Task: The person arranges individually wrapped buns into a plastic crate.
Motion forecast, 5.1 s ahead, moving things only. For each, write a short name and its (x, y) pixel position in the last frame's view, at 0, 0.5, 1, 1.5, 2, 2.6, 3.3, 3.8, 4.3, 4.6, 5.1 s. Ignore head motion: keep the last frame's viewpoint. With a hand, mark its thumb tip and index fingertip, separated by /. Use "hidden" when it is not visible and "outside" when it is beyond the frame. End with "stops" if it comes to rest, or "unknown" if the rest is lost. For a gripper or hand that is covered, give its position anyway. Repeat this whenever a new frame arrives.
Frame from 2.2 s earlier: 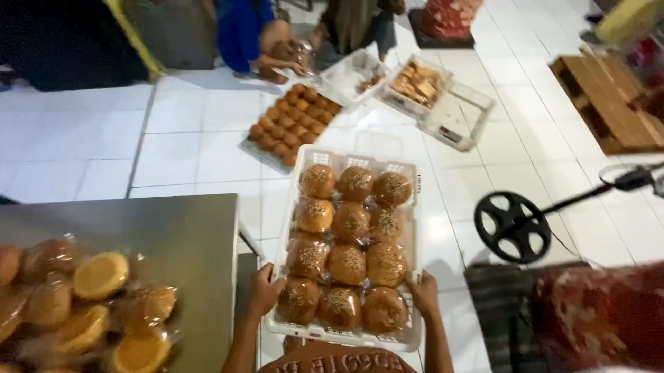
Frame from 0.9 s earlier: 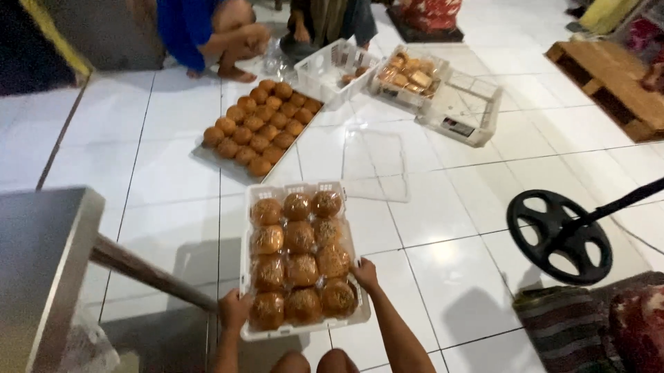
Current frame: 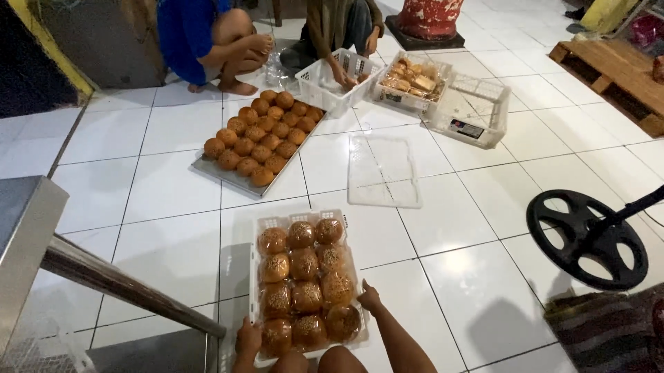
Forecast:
white crate filled with wrapped buns: (305, 285) (310, 285) (279, 290) stops
left hand: (261, 318)/(250, 316) (269, 330)/(256, 342) unknown
right hand: (358, 296)/(364, 276) (353, 299)/(360, 296) (331, 331)/(341, 333) (296, 359)/(298, 354) (171, 363)/(160, 361) outside outside outside outside outside outside

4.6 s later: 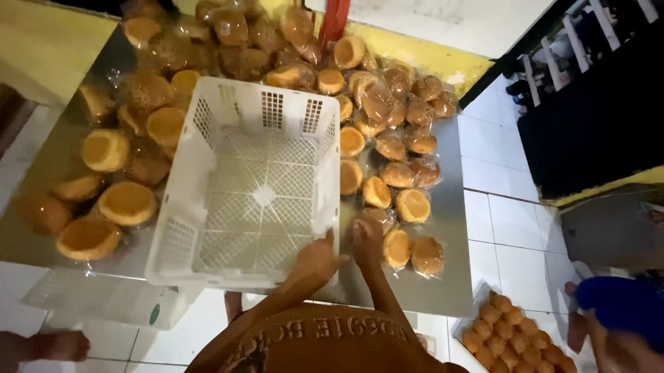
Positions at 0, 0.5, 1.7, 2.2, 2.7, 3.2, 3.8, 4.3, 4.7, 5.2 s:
white perforated plastic crate: (254, 186) (273, 206) (256, 205) (240, 205) stops
wrapped bun: (378, 221) (389, 237) (387, 224) (280, 266) (295, 269) (308, 278) (304, 283) (296, 279) (283, 278) (283, 278)
wrapped bun: (377, 192) (377, 192) (377, 192) (377, 192) (377, 192) (383, 206) (400, 226) (328, 231) (310, 244) (308, 250)
left hand: (345, 257)/(326, 229) (207, 228)/(195, 209) (205, 221)/(198, 201) (275, 283)/(303, 233) (302, 286)/(309, 257) (314, 293)/(323, 267) (316, 298)/(324, 267) (307, 292)/(312, 282) (296, 274)/(309, 229) (310, 267)/(314, 231)
right hand: (356, 225)/(357, 221) (379, 229)/(385, 221) (386, 236)/(424, 222) (308, 259)/(315, 237) (374, 225)/(375, 219) (366, 221)/(392, 203) (415, 235)/(422, 229) (359, 233)/(362, 220) (330, 241)/(332, 231) (352, 246)/(355, 243)

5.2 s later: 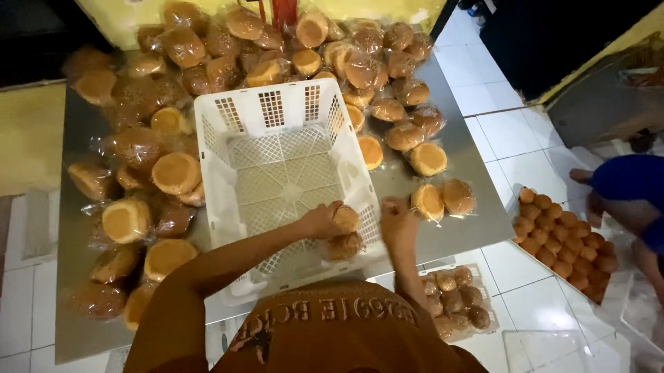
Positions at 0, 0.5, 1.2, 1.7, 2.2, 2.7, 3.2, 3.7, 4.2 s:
wrapped bun: (427, 202) (423, 194) (407, 168) (342, 183) (348, 194) (343, 196) (339, 201) (344, 198) (339, 204)
wrapped bun: (458, 197) (458, 197) (458, 197) (458, 197) (458, 197) (458, 197) (427, 212) (378, 169) (332, 183)
left hand: (350, 234)/(342, 201) (345, 229)/(346, 205) (355, 215)/(346, 206) (352, 238)/(356, 226) (346, 223)/(340, 181) (342, 214)/(342, 184) (344, 214)/(344, 188) (346, 226)/(348, 210) (335, 244)/(333, 238)
right hand: (386, 203)/(387, 200) (399, 206)/(434, 193) (408, 187)/(412, 174) (349, 161)/(344, 162) (351, 183)/(347, 180) (400, 157)/(399, 150) (415, 211)/(437, 194) (389, 178)/(398, 152) (324, 178)/(329, 175)

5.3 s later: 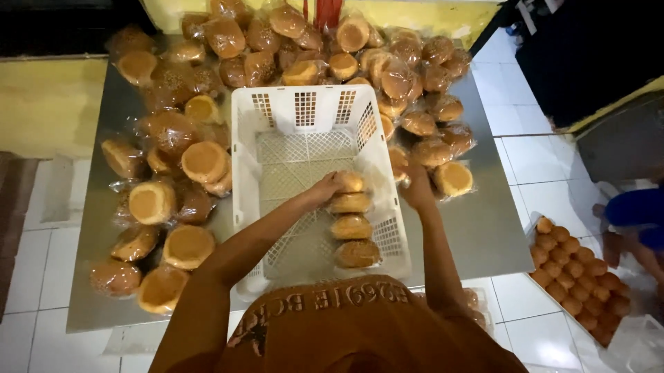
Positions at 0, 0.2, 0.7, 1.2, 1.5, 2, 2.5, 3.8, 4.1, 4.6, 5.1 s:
wrapped bun: (397, 162) (396, 160) (407, 166) (354, 161) (345, 163) (341, 163) (340, 164) (346, 144) (337, 158) stops
wrapped bun: (453, 178) (453, 178) (453, 178) (453, 178) (453, 178) (448, 181) (448, 187) (342, 123) (339, 131) (334, 132) (343, 144)
left hand: (346, 182)/(345, 174) (344, 183)/(337, 172) (343, 185)/(331, 170) (363, 195)/(348, 145) (352, 185)/(338, 147) (344, 169)/(335, 150) (342, 169)/(338, 152) (341, 165)/(347, 149) (339, 145)/(327, 119) (334, 156)/(334, 129) (350, 160)/(345, 148)
right hand: (399, 176)/(397, 163) (388, 175)/(393, 156) (425, 173)/(424, 165) (370, 150)/(368, 151) (371, 152)/(375, 145) (424, 181)/(441, 169) (438, 186)/(451, 177) (351, 110)/(356, 104) (346, 122)/(354, 121) (381, 115)/(381, 117) (374, 129)/(384, 116)

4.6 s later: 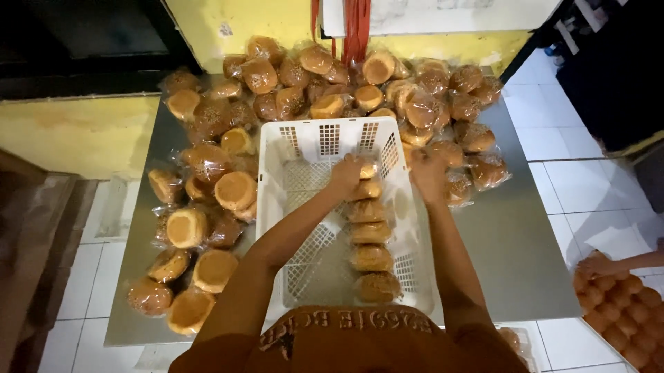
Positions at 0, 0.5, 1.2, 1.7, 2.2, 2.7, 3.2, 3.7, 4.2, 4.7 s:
white perforated plastic crate: (340, 220) (340, 220) (340, 220) (340, 220) (340, 220) (340, 220) (340, 220) (328, 211) stops
wrapped bun: (364, 169) (372, 180) (366, 186) (370, 182) (373, 180) (369, 177) (351, 168) stops
wrapped bun: (417, 134) (417, 134) (431, 159) (442, 172) (382, 157) (375, 158) (364, 159) (358, 148) stops
left hand: (367, 189)/(368, 163) (383, 193)/(378, 181) (379, 193)/(382, 187) (385, 188)/(382, 179) (376, 173)/(363, 156) (365, 171)/(363, 156) (336, 185)/(340, 178) (354, 196)/(361, 186) (351, 195)/(365, 192) (376, 224)/(390, 229)
right hand: (413, 150)/(414, 152) (406, 164)/(417, 151) (457, 159)/(446, 150) (470, 177)/(456, 161) (402, 148)/(403, 142) (383, 162)/(386, 168) (367, 173)/(364, 149) (393, 154)/(398, 138) (398, 154)/(397, 135) (401, 154)/(397, 134)

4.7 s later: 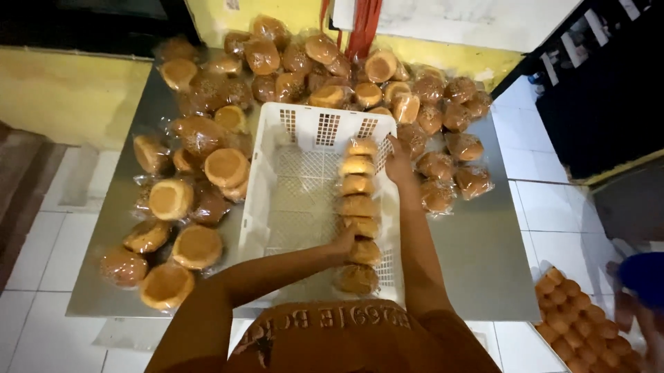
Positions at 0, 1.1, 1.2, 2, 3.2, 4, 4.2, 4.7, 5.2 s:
white perforated plastic crate: (322, 207) (315, 199) (312, 204) (310, 198) (305, 209) stops
wrapped bun: (197, 247) (186, 236) (184, 239) (158, 211) (279, 266) (297, 271) (298, 273) (296, 281) (296, 281)
wrapped bun: (166, 286) (166, 286) (166, 286) (166, 286) (155, 282) (182, 229) (239, 228) (274, 233) (300, 244)
left hand: (363, 221)/(376, 226) (223, 240)/(176, 224) (219, 241)/(176, 222) (200, 215)/(142, 206) (167, 259)/(142, 256) (198, 240)/(177, 202) (226, 216)/(253, 193) (261, 207)/(284, 202) (266, 208)/(274, 211)
right hand: (392, 155)/(390, 135) (374, 145)/(381, 128) (372, 150)/(380, 132) (375, 147)/(382, 131) (277, 282)/(280, 246) (306, 289)/(292, 257) (313, 289)/(295, 256) (292, 256)/(300, 212) (307, 255)/(305, 224)

